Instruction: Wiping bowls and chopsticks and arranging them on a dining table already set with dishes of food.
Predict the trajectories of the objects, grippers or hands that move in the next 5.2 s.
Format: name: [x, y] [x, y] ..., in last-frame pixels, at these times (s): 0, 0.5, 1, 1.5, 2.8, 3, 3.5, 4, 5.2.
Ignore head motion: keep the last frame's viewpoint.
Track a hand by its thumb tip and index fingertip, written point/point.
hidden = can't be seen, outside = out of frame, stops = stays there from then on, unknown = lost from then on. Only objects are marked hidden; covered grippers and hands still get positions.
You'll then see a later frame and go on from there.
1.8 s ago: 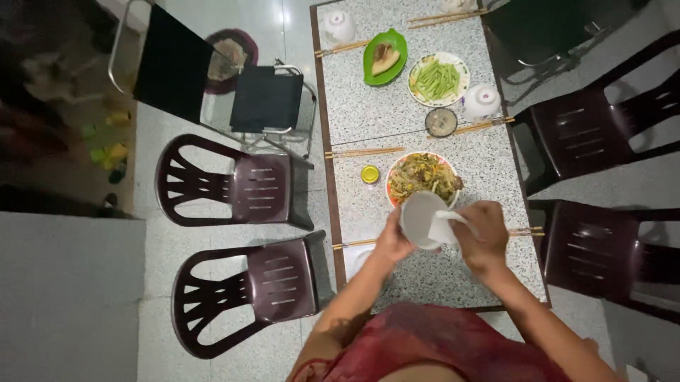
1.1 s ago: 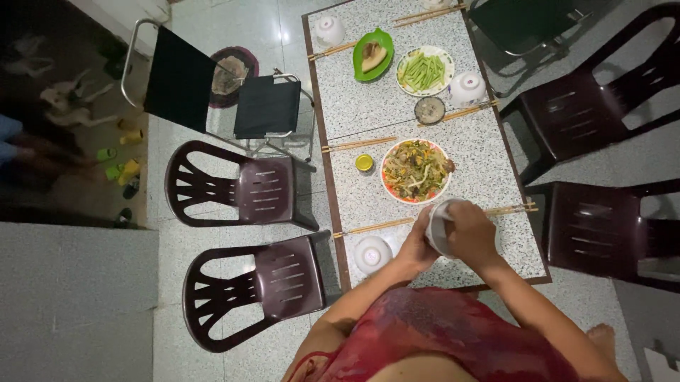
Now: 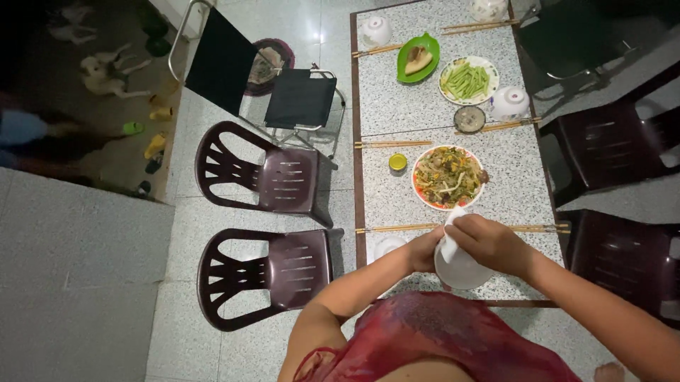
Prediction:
white bowl with blue flowers: [462, 265] [450, 238] [443, 256] [442, 221] [440, 211] [434, 206] [432, 209] [440, 208] [391, 136]
white paper napkin: [452, 233] [467, 222] [447, 229] [450, 216] [454, 216] [437, 249] [433, 210] [424, 225] [498, 264]
left hand: [457, 226]/[478, 238] [443, 212]/[455, 214] [456, 244]/[458, 217] [454, 237]/[441, 195] [445, 237]/[428, 190] [441, 232]/[419, 188] [414, 203]/[420, 190] [415, 209]/[422, 197] [359, 136]/[380, 129]
right hand: [461, 244]/[448, 229] [459, 224]/[463, 224] [453, 233]/[450, 222] [458, 213]/[459, 211] [441, 219]/[438, 212] [422, 255]/[419, 237] [439, 218]/[446, 191] [418, 240]/[418, 231] [495, 260]/[492, 250]

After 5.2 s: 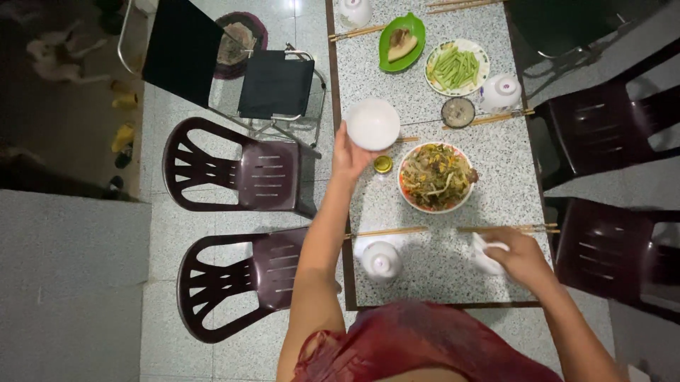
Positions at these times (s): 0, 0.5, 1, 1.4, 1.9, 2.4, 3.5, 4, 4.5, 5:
white bowl with blue flowers: [373, 124] [359, 104] [356, 110] [349, 111] [356, 107] [343, 100] stops
white bowl with blue flowers: [500, 92] [500, 92] [500, 92] [500, 92] [500, 92] [500, 92] [451, 86] [500, 72] [484, 132] [456, 180]
white paper napkin: [490, 253] [530, 291] [524, 309] [517, 299] [508, 275] [494, 262] [513, 306] [528, 285] [518, 146] [448, 145]
left hand: [340, 122]/[365, 111] [375, 113]/[351, 92] [367, 128]/[356, 98] [360, 128]/[350, 99] [355, 124]/[334, 92] [397, 128]/[385, 90] [456, 98]/[461, 85] [480, 112]/[488, 66] [439, 136]/[455, 125] [435, 140]/[459, 144]
right hand: [486, 249]/[484, 238] [528, 293]/[528, 282] [520, 311]/[523, 302] [514, 300]/[518, 293] [510, 273]/[508, 271] [497, 264]/[495, 261] [519, 310]/[517, 305] [535, 295]/[533, 284] [528, 152]/[527, 144] [452, 155]/[450, 140]

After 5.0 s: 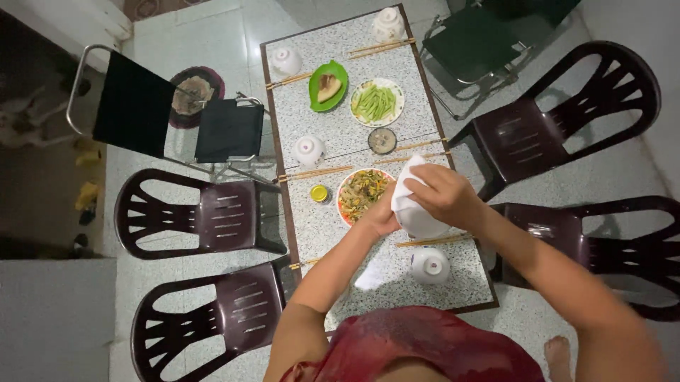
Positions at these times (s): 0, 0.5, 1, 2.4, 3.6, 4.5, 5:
white bowl with blue flowers: [421, 218] [396, 193] [384, 180] [360, 188] [370, 184] [400, 206] [384, 196]
white paper napkin: [408, 184] [399, 163] [398, 216] [389, 190] [398, 201] [426, 172] [423, 194]
left hand: [400, 175]/[425, 176] [381, 177]/[390, 170] [399, 202]/[381, 157] [382, 205]/[351, 169] [359, 185]/[351, 173] [398, 201]/[401, 182] [384, 196]/[381, 180]
right hand: [414, 193]/[410, 180] [393, 169]/[401, 165] [388, 221]/[378, 200] [373, 217]/[366, 192] [393, 205]/[390, 199] [418, 176]/[399, 171] [425, 188]/[410, 186]

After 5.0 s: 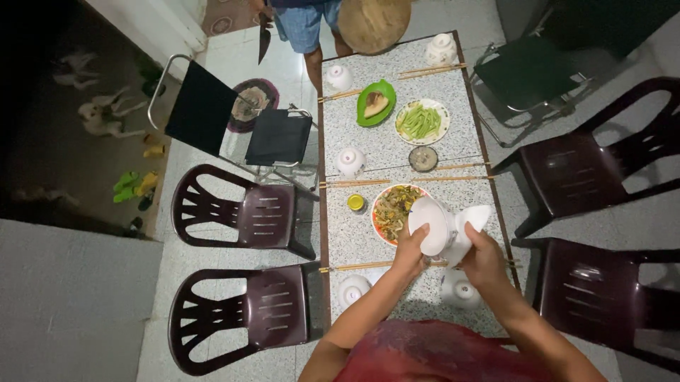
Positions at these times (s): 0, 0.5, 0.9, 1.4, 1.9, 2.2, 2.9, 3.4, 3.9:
white bowl with blue flowers: [430, 225] [416, 233] [414, 246] [384, 240] [377, 246] [369, 253] [400, 184] [455, 147] [441, 143]
white paper napkin: [467, 230] [594, 216] [551, 226] [510, 235] [441, 196] [431, 190] [435, 206] [438, 217] [435, 218]
wooden chopstick: [450, 178] [450, 178] [450, 178] [450, 178] [450, 178] [433, 145] [452, 159] stops
left hand: [427, 226]/[426, 210] [413, 233]/[415, 223] [394, 230]/[420, 229] [355, 225]/[388, 220] [352, 231]/[380, 223] [344, 237]/[370, 227] [393, 167]/[395, 161] [465, 154]/[455, 120] [452, 151]/[444, 121]
right hand: [472, 224]/[455, 220] [607, 215]/[592, 215] [633, 241]/[631, 233] [518, 227]/[517, 214] [447, 192]/[437, 178] [431, 180]/[430, 166] [436, 205]/[435, 190] [437, 222]/[440, 199] [435, 222]/[437, 199]

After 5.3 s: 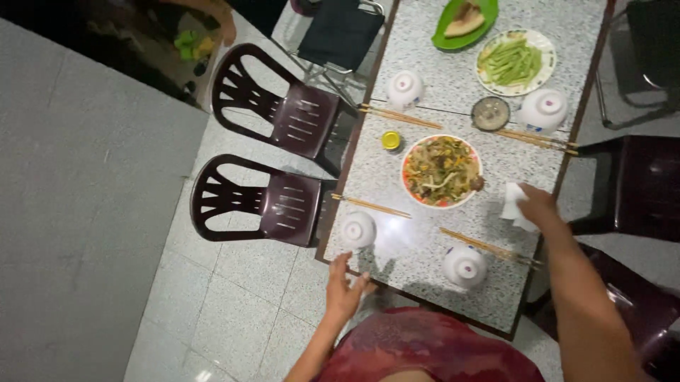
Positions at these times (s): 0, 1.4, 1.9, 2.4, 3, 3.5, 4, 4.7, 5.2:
white paper napkin: [517, 205] [313, 257] [308, 226] [318, 195] [293, 150] [297, 92] [300, 52] [327, 1] outside
left hand: [367, 275]/[349, 252] [226, 344]/[231, 347] [215, 301]/[217, 310] [200, 244]/[200, 232] [190, 171]/[192, 163] [206, 115]/[209, 110] [222, 96]/[226, 93] outside outside
right hand: [519, 199]/[523, 178] [321, 239]/[314, 235] [319, 209]/[312, 207] [327, 186]/[326, 178] [301, 141]/[304, 137] [305, 80]/[308, 75] [308, 37]/[308, 35] outside outside

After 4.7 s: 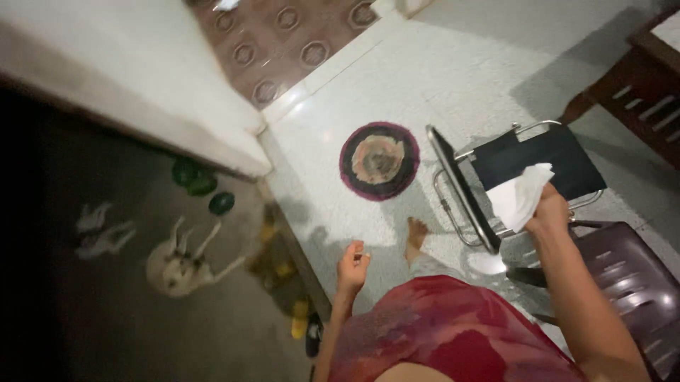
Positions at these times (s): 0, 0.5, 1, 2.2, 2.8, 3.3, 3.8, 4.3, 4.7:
white paper napkin: [518, 196] [484, 142] [491, 133] [619, 108] [663, 121] [668, 121] outside [676, 153] outside
left hand: [367, 251]/[362, 240] [361, 213]/[360, 211] [370, 147]/[381, 144] [477, 67]/[483, 62] [569, 38]/[575, 43] [630, 23]/[643, 32] [665, 51]/outside outside outside
right hand: [535, 177]/[526, 171] [509, 126]/[500, 121] [518, 125]/[510, 119] [659, 107]/[651, 105] outside outside outside outside outside

